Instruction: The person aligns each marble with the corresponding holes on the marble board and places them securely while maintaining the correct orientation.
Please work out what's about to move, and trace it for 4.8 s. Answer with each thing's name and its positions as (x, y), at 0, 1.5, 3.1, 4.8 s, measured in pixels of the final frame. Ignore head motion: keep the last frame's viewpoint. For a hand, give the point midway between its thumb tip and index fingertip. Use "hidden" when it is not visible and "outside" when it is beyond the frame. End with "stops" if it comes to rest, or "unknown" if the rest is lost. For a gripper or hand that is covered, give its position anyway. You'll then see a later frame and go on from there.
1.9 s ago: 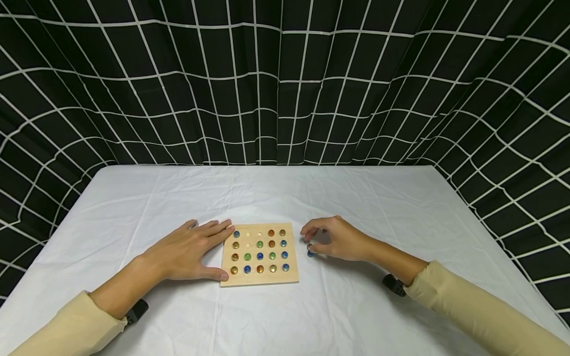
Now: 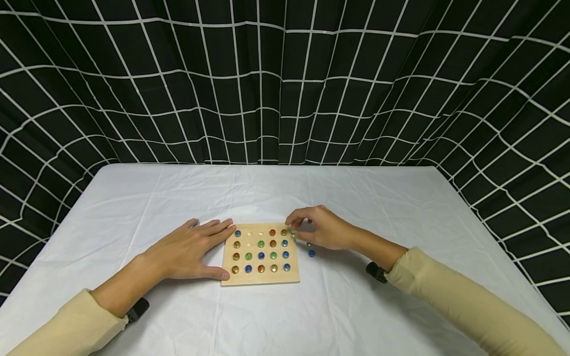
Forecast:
green glass marble: (293, 235) (260, 234) stops
right hand: (296, 232) (260, 232) (306, 237) (306, 239)

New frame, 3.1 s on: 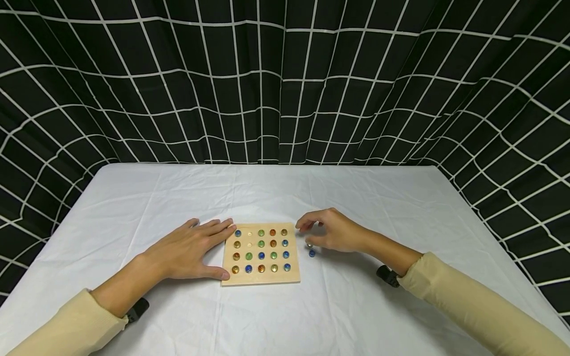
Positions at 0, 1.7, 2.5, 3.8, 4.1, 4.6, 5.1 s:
pale amber glass marble: (309, 245) (304, 238) (280, 236) (250, 245) stops
right hand: (306, 237) (306, 239) (281, 235) (251, 243) (250, 242) (251, 240) (281, 234)

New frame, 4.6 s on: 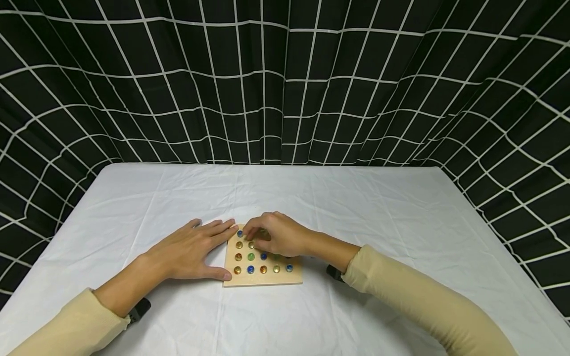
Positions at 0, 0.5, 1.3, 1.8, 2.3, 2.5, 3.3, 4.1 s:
blue glass marble: (314, 254) (314, 254) (314, 254) (315, 254) (314, 253) (313, 252) (301, 238) hidden
right hand: (253, 241) (283, 235) (314, 248) (317, 253) (317, 253) (316, 252) (304, 239) unknown

